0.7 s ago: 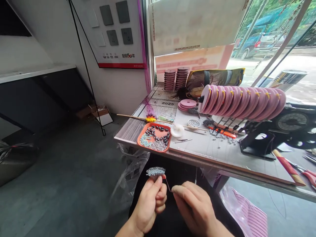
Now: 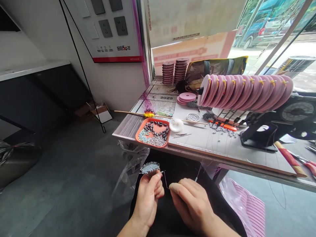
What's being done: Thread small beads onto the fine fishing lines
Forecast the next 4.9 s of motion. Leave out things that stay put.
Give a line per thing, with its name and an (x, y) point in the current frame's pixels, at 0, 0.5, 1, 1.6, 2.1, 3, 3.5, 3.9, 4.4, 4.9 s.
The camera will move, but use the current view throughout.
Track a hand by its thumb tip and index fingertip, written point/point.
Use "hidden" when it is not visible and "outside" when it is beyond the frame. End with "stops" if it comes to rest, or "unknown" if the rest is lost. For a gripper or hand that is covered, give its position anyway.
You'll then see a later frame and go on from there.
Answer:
bundle of bead-tipped pins: (150, 169) (153, 174) (151, 169) (154, 171) (154, 170) (149, 170) (118, 152) (153, 164) (152, 166) (155, 168)
fine fishing line: (166, 182) (165, 182) (167, 177) (168, 172) (170, 171) hidden hidden hidden (169, 181) (169, 180)
left hand: (162, 173)/(159, 176) (161, 174)/(158, 176) (160, 173)/(158, 178) (165, 177)/(162, 183) (167, 173)/(162, 183) (160, 170)/(160, 169) (134, 152)/(132, 158) (163, 167)/(154, 177) (164, 168)/(159, 176) (160, 171)/(162, 173)
right hand: (173, 191)/(170, 194) (173, 190)/(169, 194) (173, 190)/(169, 196) (172, 176)/(173, 187) (173, 175)/(174, 188) (166, 180)/(167, 184) (177, 189)/(174, 198) (222, 152)/(217, 154) (178, 185)/(174, 188) (177, 182)/(172, 184)

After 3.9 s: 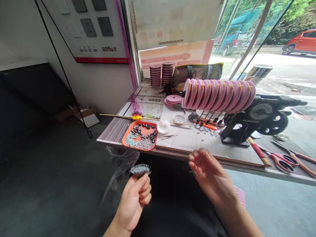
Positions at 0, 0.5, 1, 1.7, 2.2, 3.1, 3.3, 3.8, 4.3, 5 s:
bundle of bead-tipped pins: (140, 170) (139, 173) (143, 174) (141, 175) (139, 178) (140, 171) (141, 172) (146, 173) (145, 173) (141, 174)
fine fishing line: hidden (156, 187) (156, 186) (155, 177) (156, 178) (155, 184) (155, 183) (158, 172) (158, 173) (156, 176)
left hand: (150, 173)/(141, 184) (151, 173)/(146, 182) (148, 176)/(150, 178) (153, 178)/(147, 185) (156, 179)/(152, 182) (150, 172)/(142, 185) (152, 172)/(145, 187) (152, 174)/(153, 177) (152, 177)/(151, 180) (153, 177)/(149, 180)
right hand: (204, 153)/(200, 154) (165, 190)/(161, 193) (164, 187)/(159, 189) (167, 180)/(162, 184) (164, 184)/(159, 174) (163, 186)/(159, 191) (164, 185)/(159, 188) (164, 176)/(161, 182) stops

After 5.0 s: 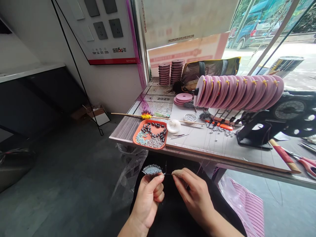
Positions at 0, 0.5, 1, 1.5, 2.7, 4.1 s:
bundle of bead-tipped pins: (153, 170) (155, 173) (138, 157) (154, 167) (152, 173) (134, 182)
left hand: (164, 174)/(160, 177) (167, 176)/(163, 177) (144, 157)/(141, 167) (165, 169)/(158, 180) (166, 173)/(164, 172) (150, 181)/(143, 176)
right hand: (176, 176)/(171, 180) (171, 182)/(168, 174) (175, 186)/(175, 197) (174, 181)/(168, 185) (176, 177)/(173, 183) (195, 150)/(192, 153)

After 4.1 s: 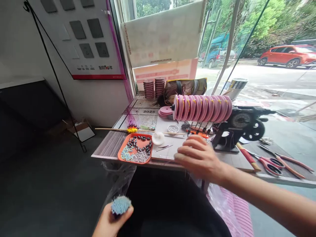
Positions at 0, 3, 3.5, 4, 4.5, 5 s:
bundle of bead-tipped pins: (120, 206) hidden hidden (133, 149) (145, 142) (138, 170)

